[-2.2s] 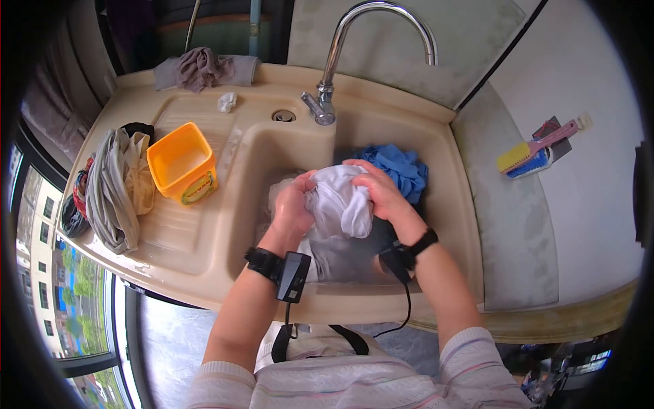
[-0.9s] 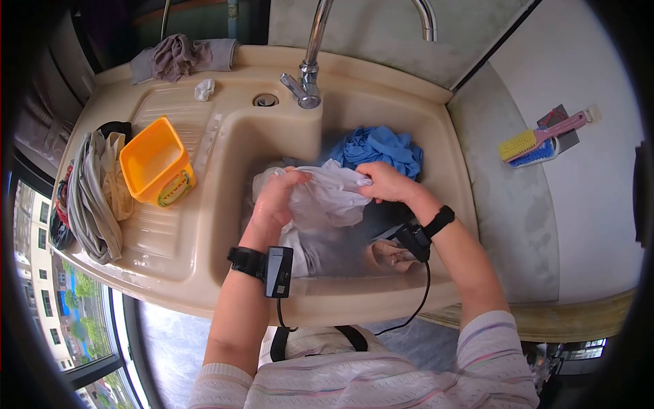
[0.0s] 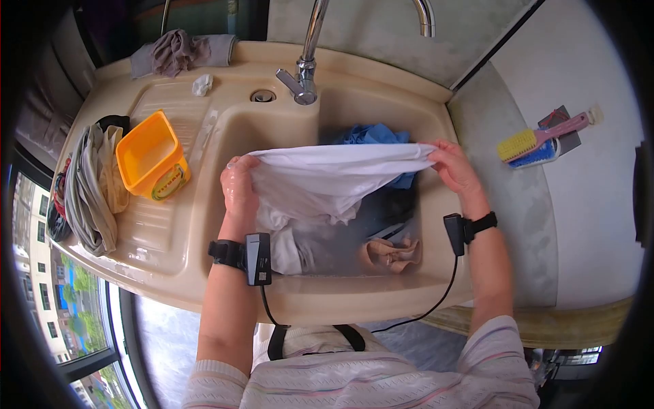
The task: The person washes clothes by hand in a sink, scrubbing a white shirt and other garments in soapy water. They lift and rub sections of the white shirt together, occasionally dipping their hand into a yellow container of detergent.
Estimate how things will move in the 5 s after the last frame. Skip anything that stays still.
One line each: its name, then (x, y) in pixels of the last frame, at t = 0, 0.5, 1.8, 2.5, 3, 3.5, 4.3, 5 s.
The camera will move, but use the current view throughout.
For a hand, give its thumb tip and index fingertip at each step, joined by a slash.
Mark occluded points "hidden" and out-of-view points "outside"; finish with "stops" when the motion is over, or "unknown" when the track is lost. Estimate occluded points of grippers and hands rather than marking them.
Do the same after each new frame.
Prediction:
white shirt: (327, 179) (309, 187) (320, 212) (322, 214) (324, 196) (333, 188) (325, 206) (325, 215)
left hand: (254, 161)/(253, 163) (259, 162)/(257, 157) (293, 172)/(304, 172) (297, 169)/(308, 175) (288, 159)/(300, 173) (288, 177)/(300, 177) (297, 158)/(311, 170) (299, 176)/(308, 175)
right hand: (430, 155)/(423, 148) (367, 193)/(373, 184) (283, 163)/(291, 169) (298, 165)/(311, 175) (332, 173)/(328, 169) (280, 185)/(288, 189) (319, 189)/(329, 189) (299, 170)/(305, 171)

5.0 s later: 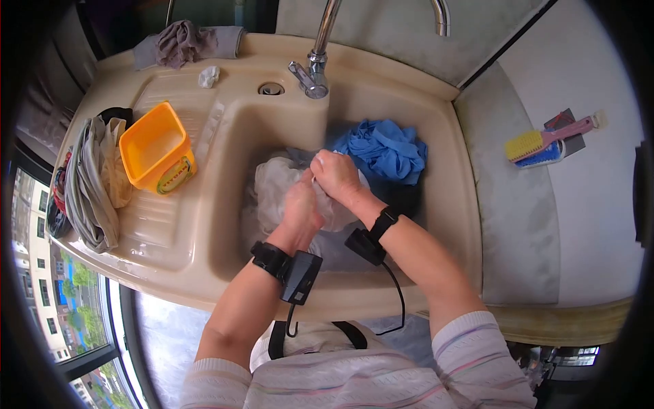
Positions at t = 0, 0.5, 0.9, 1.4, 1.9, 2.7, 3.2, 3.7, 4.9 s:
white shirt: (335, 210) (334, 200) (361, 174) (334, 178) (321, 196) (348, 179) (335, 200) (330, 214) (350, 164)
left hand: (309, 170)/(318, 169) (312, 152)/(333, 163) (360, 208)/(355, 198) (302, 147)/(301, 150) (300, 161)/(304, 158) (350, 189)/(336, 188) (307, 157)/(307, 157) (306, 168)/(312, 161) (308, 175)/(314, 155)
right hand: (310, 164)/(316, 166) (318, 160)/(322, 154) (354, 136)/(349, 134) (371, 159)/(367, 151) (315, 173)/(308, 166) (365, 111)/(363, 127) (352, 200)/(358, 198) (304, 156)/(312, 162) (401, 119)/(395, 113)

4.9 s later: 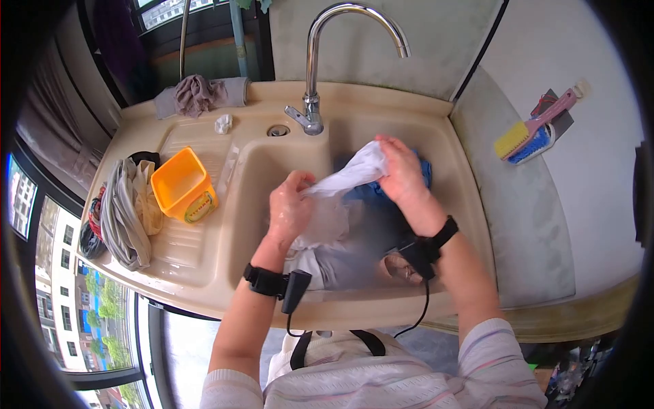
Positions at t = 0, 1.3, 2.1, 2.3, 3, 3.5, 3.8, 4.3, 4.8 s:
white shirt: (342, 186) (357, 194) (309, 219) (309, 230) (308, 233) (301, 221) (294, 218) (299, 219) (305, 242)
left hand: (307, 199)/(310, 182) (313, 188)/(305, 167) (281, 191)/(291, 190) (290, 198)/(300, 197) (277, 192)/(289, 189) (293, 185)/(299, 186) (259, 172)/(269, 168) (265, 211)/(264, 210) (282, 224)/(279, 205)
right hand: (383, 141)/(377, 137) (436, 145)/(433, 131) (294, 197)/(294, 195) (276, 195)/(286, 199) (288, 191)/(290, 192) (302, 187)/(302, 161) (339, 239)/(338, 231) (312, 166)/(312, 161) (185, 215)/(183, 192)

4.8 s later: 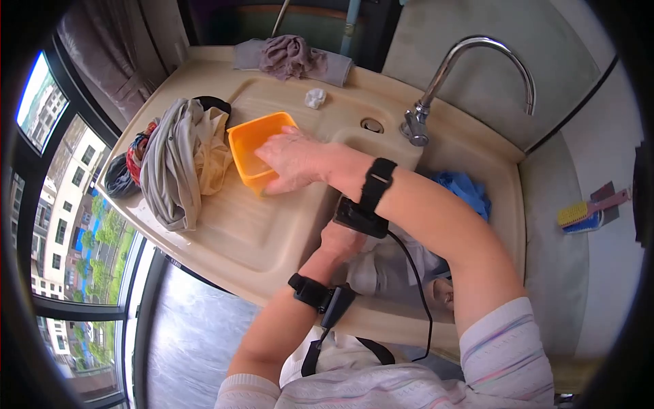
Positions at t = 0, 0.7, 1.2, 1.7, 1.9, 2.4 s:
white shirt: (383, 251) (373, 222) (361, 219) (367, 222) (372, 221) (403, 221)
left hand: (365, 227)/(366, 205) (349, 197)/(347, 194) (349, 193)/(351, 186) (349, 197)/(350, 193) (351, 202)/(352, 198) (351, 212)/(343, 193)
right hand: (270, 190)/(269, 162) (384, 185)/(381, 182) (377, 210)/(375, 203) (401, 211)/(398, 204) (403, 212)/(403, 207) (457, 189)/(453, 187)

